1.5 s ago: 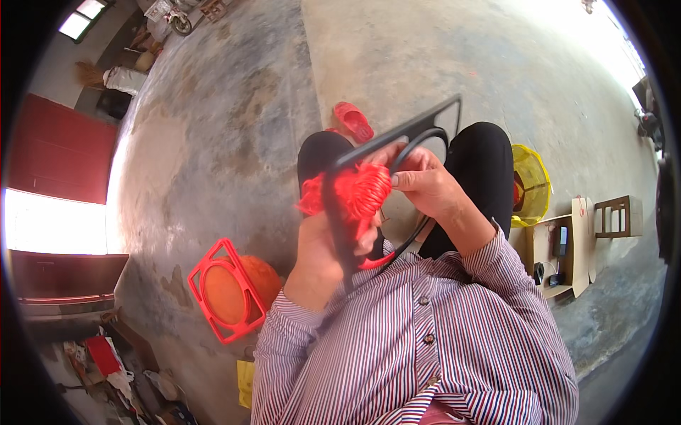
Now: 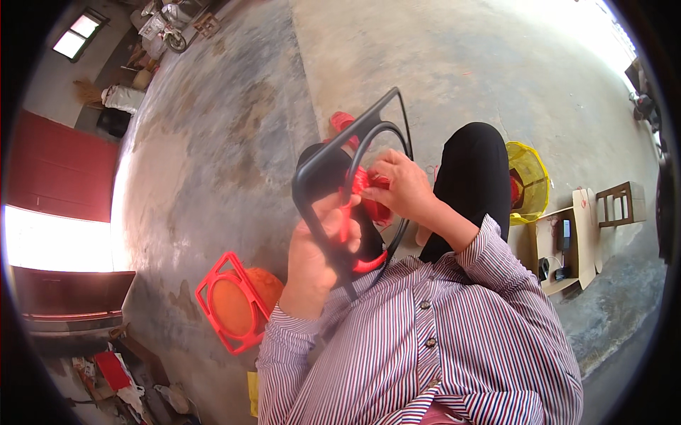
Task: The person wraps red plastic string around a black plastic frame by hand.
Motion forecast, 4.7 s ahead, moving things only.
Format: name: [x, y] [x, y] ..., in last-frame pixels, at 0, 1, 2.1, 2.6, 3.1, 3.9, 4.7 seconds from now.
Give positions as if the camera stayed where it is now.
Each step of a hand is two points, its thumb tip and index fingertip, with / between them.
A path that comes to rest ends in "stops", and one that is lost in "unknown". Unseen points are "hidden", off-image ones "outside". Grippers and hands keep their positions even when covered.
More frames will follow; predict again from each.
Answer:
black plastic frame with inner ring: [364, 191] [351, 193] [376, 192] [345, 192] [362, 191] stops
bundle of red plastic string: [370, 195] [447, 146] [330, 201] [421, 160] [367, 197] [336, 198] [376, 186]
left hand: [331, 206]/[347, 197] [295, 212]/[321, 194] [319, 211]/[351, 199] [291, 212]/[320, 193] [324, 203]/[351, 199] [318, 206]/[335, 193] [331, 206]/[352, 203]
right hand: [367, 189]/[371, 170] [482, 119]/[453, 109] [387, 198]/[380, 180] [478, 135]/[458, 124] [365, 191]/[371, 164] [376, 218]/[375, 177] [365, 187]/[379, 161]

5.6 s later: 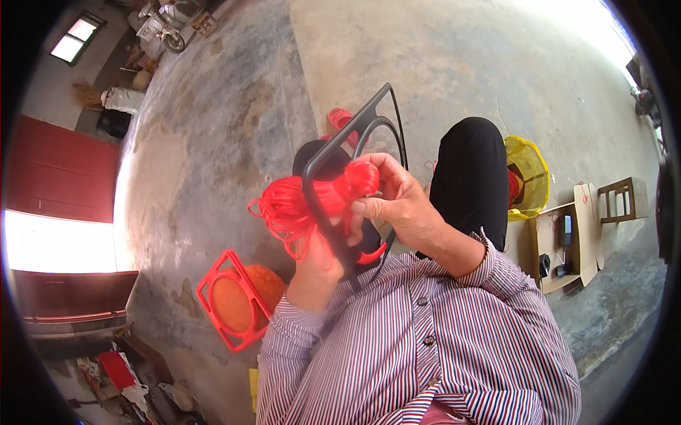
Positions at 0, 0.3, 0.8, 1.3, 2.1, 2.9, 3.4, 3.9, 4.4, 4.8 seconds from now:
black plastic frame with inner ring: [362, 186] [351, 181] [302, 199] [324, 193] [395, 195] [325, 191] [334, 191] [403, 191] [349, 187] [323, 193]
bundle of red plastic string: [314, 198] [370, 170] [512, 163] [381, 207] [342, 223] [458, 141] [398, 218] [361, 222] [321, 189] [466, 157]
left hand: [335, 206]/[342, 190] [296, 201]/[317, 190] [244, 206]/[266, 210] [285, 207]/[304, 192] [314, 199]/[361, 201] [268, 217]/[295, 195] [288, 206]/[319, 201] [330, 203]/[371, 204] [317, 207]/[326, 187] [264, 206]/[290, 199]
right hand: [357, 210]/[351, 173] [426, 146]/[409, 112] [509, 125]/[493, 132] [369, 205]/[379, 180] [370, 213]/[339, 195] [489, 99]/[457, 94] [373, 204]/[385, 195] [350, 202]/[334, 209] [355, 204]/[350, 159] [475, 118]/[452, 120]

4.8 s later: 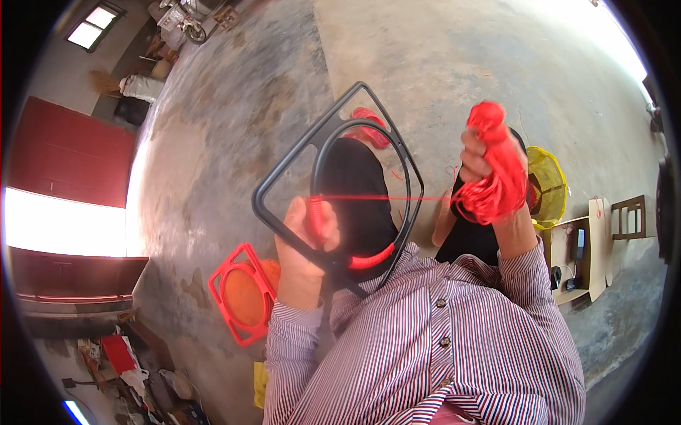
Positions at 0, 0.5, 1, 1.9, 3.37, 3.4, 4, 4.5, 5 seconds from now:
black plastic frame with inner ring: [351, 191] [354, 191] [444, 201] [356, 188] [380, 182] [378, 184] [366, 184] [422, 192] [380, 182]
bundle of red plastic string: [493, 165] [423, 202] [389, 236] [495, 177] [370, 179] [384, 169] [413, 212] [378, 225] [381, 174]
left hand: [291, 201]/[318, 195] [308, 205]/[335, 204] [358, 205]/[404, 203] [303, 212]/[320, 196] [343, 204]/[350, 187] [340, 204]/[349, 186] [321, 202]/[350, 199] [358, 213]/[393, 193] [342, 203]/[353, 184]
right hand: [503, 128]/[482, 128] [423, 207]/[429, 191] [397, 218]/[390, 230] [503, 140]/[481, 140] [419, 183]/[405, 148] [435, 166]/[418, 134] [395, 207]/[407, 187] [376, 184]/[361, 180] [414, 184]/[407, 152]

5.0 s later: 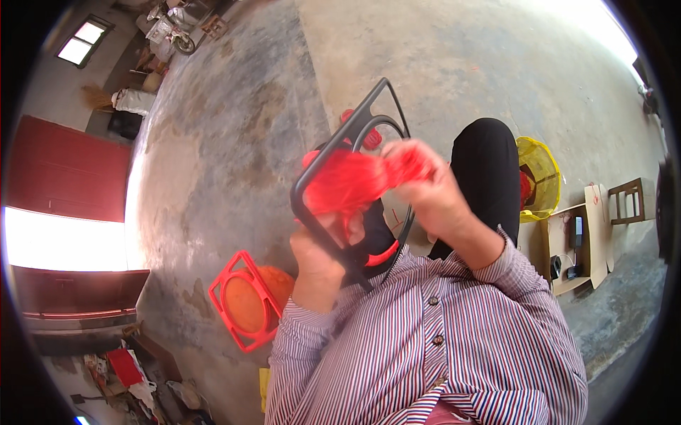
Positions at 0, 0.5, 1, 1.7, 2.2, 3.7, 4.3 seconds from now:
black plastic frame with inner ring: [362, 185] [331, 198] [336, 195] [354, 189] [341, 192] [413, 210] [350, 193]
bundle of red plastic string: [362, 176] [417, 204] [421, 212] [331, 209] [489, 145] [369, 233] [376, 179]
left hand: [325, 208]/[335, 188] [287, 202]/[310, 204] [298, 214]/[320, 199] [326, 221]/[335, 196] [278, 212]/[309, 191] [357, 225]/[395, 210] [315, 209]/[327, 183]
right hand: [395, 184]/[387, 152] [409, 190]/[409, 179] [406, 206]/[417, 193] [385, 220]/[364, 178] [515, 109]/[478, 96] [366, 225]/[359, 232] [426, 169]/[416, 126]

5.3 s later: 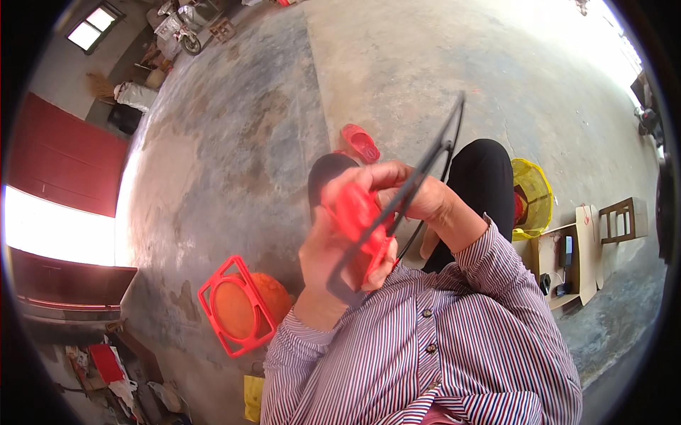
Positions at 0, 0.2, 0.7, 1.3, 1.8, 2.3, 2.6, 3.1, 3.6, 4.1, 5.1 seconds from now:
black plastic frame with inner ring: [399, 207] [408, 207] [364, 197] [333, 206] [411, 207] [355, 199] [360, 195] [343, 201] [354, 198] [434, 218] [346, 202]
bundle of red plastic string: [356, 218] [364, 230] [334, 207] [436, 214] [367, 201] [333, 203] [398, 181] [500, 169] [400, 235] [390, 248] [456, 196]
left hand: [320, 210]/[380, 217] [347, 219]/[385, 223] [340, 222]/[342, 203] [288, 219]/[311, 218] [333, 214]/[393, 217] [344, 215]/[336, 193] [326, 229]/[342, 194] [290, 223]/[316, 197] [314, 217]/[344, 208] [394, 247]/[396, 211] [293, 203]/[324, 203]
right hand: [372, 202]/[356, 202] [383, 218]/[356, 212] [368, 224]/[361, 184] [420, 197]/[415, 196] [374, 184]/[348, 179] [379, 227]/[371, 191] [445, 161]/[422, 135] [506, 136]/[484, 132] [377, 224]/[385, 210] [398, 259]/[352, 249] [471, 160]/[451, 159]

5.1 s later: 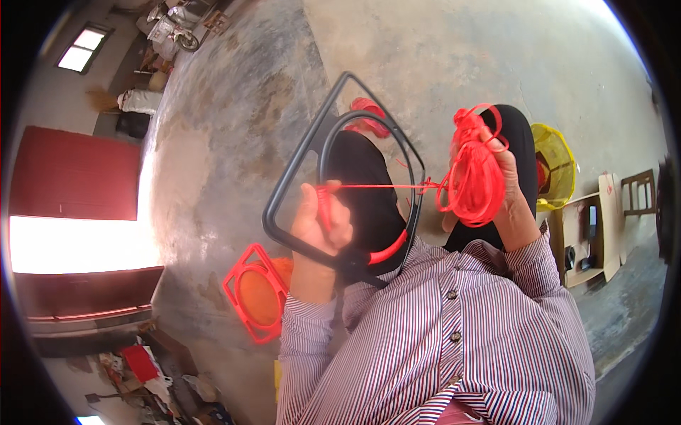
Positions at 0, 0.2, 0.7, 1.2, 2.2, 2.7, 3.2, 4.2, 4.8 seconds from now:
black plastic frame with inner ring: [356, 183] [355, 183] [380, 175] [396, 178] [348, 183] [373, 173] [337, 193] [448, 189] [372, 174]
bundle of red plastic string: [473, 168] [463, 172] [390, 185] [359, 204] [422, 196] [391, 176] [549, 160] [397, 228] [370, 185]
left hand: [301, 189]/[333, 186] [304, 189]/[335, 191] [346, 201]/[369, 185] [352, 215]/[370, 187] [306, 207]/[336, 202] [333, 208]/[358, 191] [289, 204]/[311, 194] [363, 195]/[403, 187] [347, 198]/[348, 178]
right hand: [487, 129]/[465, 128] [475, 131]/[458, 136] [371, 170]/[375, 154] [384, 173]/[367, 147] [414, 200]/[420, 174] [380, 137]/[368, 140] [554, 123]/[549, 131] [401, 221]/[376, 215] [414, 194]/[402, 145]

